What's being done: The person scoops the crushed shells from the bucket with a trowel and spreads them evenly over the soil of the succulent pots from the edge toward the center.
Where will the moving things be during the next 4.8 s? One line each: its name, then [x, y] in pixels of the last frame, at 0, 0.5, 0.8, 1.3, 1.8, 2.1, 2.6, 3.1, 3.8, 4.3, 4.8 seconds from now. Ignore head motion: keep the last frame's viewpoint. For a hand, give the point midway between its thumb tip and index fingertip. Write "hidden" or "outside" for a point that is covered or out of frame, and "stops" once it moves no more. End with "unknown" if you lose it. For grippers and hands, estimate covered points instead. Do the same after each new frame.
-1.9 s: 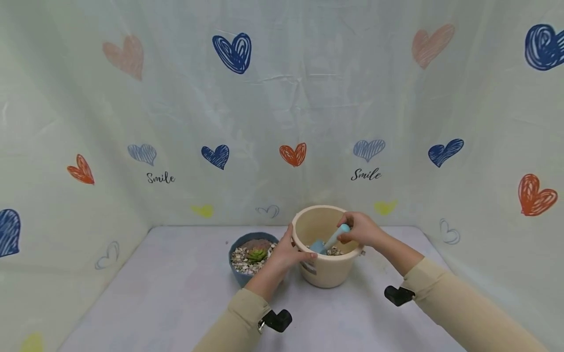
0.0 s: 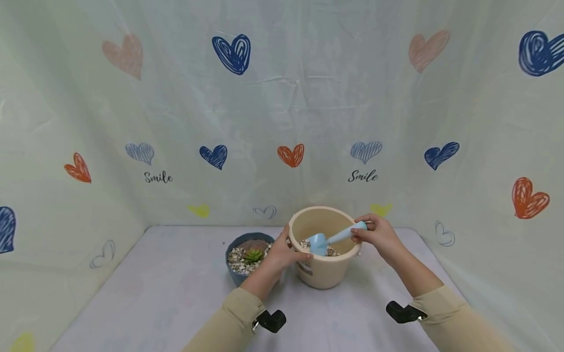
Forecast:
light blue trowel: [335, 238] [335, 235] [337, 231] [325, 222] [293, 227] [280, 231] [271, 232] [268, 231] stops
left hand: [298, 239] [295, 239] [284, 233] [251, 228] [233, 236] [232, 245] [234, 252] stops
right hand: [353, 228] [358, 225] [360, 221] [349, 211] [316, 214] [299, 217] [286, 218] [282, 216] [280, 216] [278, 215] [276, 212]

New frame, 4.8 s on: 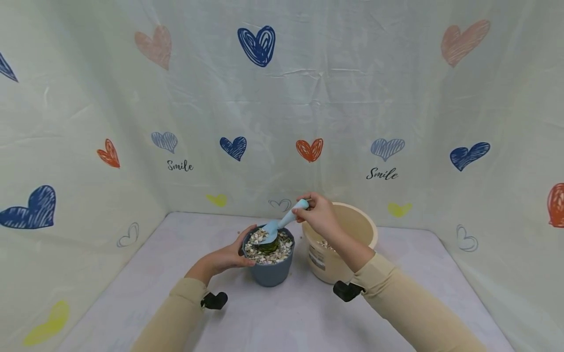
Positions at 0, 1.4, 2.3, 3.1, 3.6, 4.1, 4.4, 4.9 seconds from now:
light blue trowel: [281, 223] [281, 221] [282, 226] [279, 222] [282, 220] [304, 214] [329, 208] [356, 216]
left hand: [252, 245] [253, 249] [253, 250] [253, 252] [254, 253] [262, 232] [287, 229] [314, 229]
right hand: [292, 206] [291, 204] [290, 208] [286, 205] [291, 203] [318, 198] [349, 194] [376, 202]

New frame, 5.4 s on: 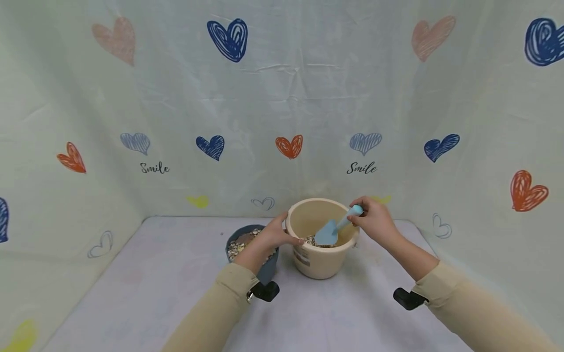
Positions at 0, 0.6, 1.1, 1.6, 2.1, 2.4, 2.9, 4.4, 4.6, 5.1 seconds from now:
light blue trowel: [338, 226] [326, 233] [326, 235] [327, 235] [329, 232] [329, 231] [329, 231] [330, 216] [320, 216] [287, 221]
left hand: [295, 227] [293, 227] [293, 227] [293, 227] [292, 228] [292, 229] [291, 228] [263, 215] [253, 217] [237, 229]
right hand: [349, 213] [335, 226] [335, 230] [336, 227] [338, 220] [340, 219] [344, 218] [354, 205] [344, 204] [310, 207]

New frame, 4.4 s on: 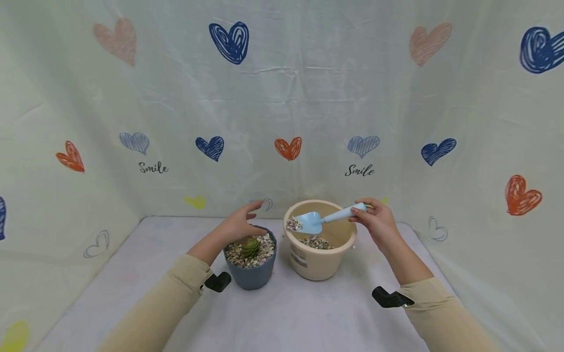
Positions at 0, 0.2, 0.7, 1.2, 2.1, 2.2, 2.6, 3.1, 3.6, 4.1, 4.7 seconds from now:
light blue trowel: [328, 218] [318, 218] [285, 223] [270, 228] [264, 224] [262, 224] [261, 223] [260, 222] [257, 222] stops
left hand: [262, 216] [252, 218] [235, 230] [233, 246] [235, 246] [235, 246] [235, 247] stops
right hand: [352, 207] [342, 205] [308, 209] [286, 213] [274, 208] [272, 207] [268, 205] [266, 205] [261, 205] stops

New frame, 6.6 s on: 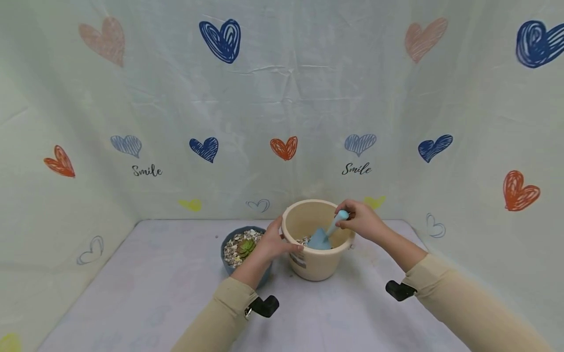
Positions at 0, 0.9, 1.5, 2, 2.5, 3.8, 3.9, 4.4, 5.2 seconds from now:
light blue trowel: [329, 232] [321, 237] [322, 237] [323, 236] [322, 233] [327, 214] [324, 212] [293, 213] [264, 224]
right hand: [335, 221] [328, 232] [330, 229] [332, 222] [336, 218] [349, 200] [347, 197] [315, 196] [278, 207]

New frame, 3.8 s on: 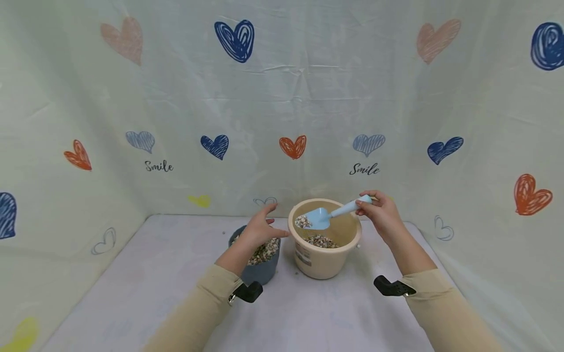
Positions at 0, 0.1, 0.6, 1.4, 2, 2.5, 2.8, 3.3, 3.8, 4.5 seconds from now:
light blue trowel: [334, 213] [331, 211] [301, 211] [272, 221] [266, 219] [262, 217] [262, 216] [263, 216] [264, 215] [295, 210]
left hand: [280, 218] [275, 215] [245, 214] [235, 244] [237, 244] [237, 245] [238, 246] stops
right hand: [357, 199] [354, 197] [323, 195] [286, 205] [274, 201] [267, 198] [267, 196] [269, 195] [269, 196] [307, 191]

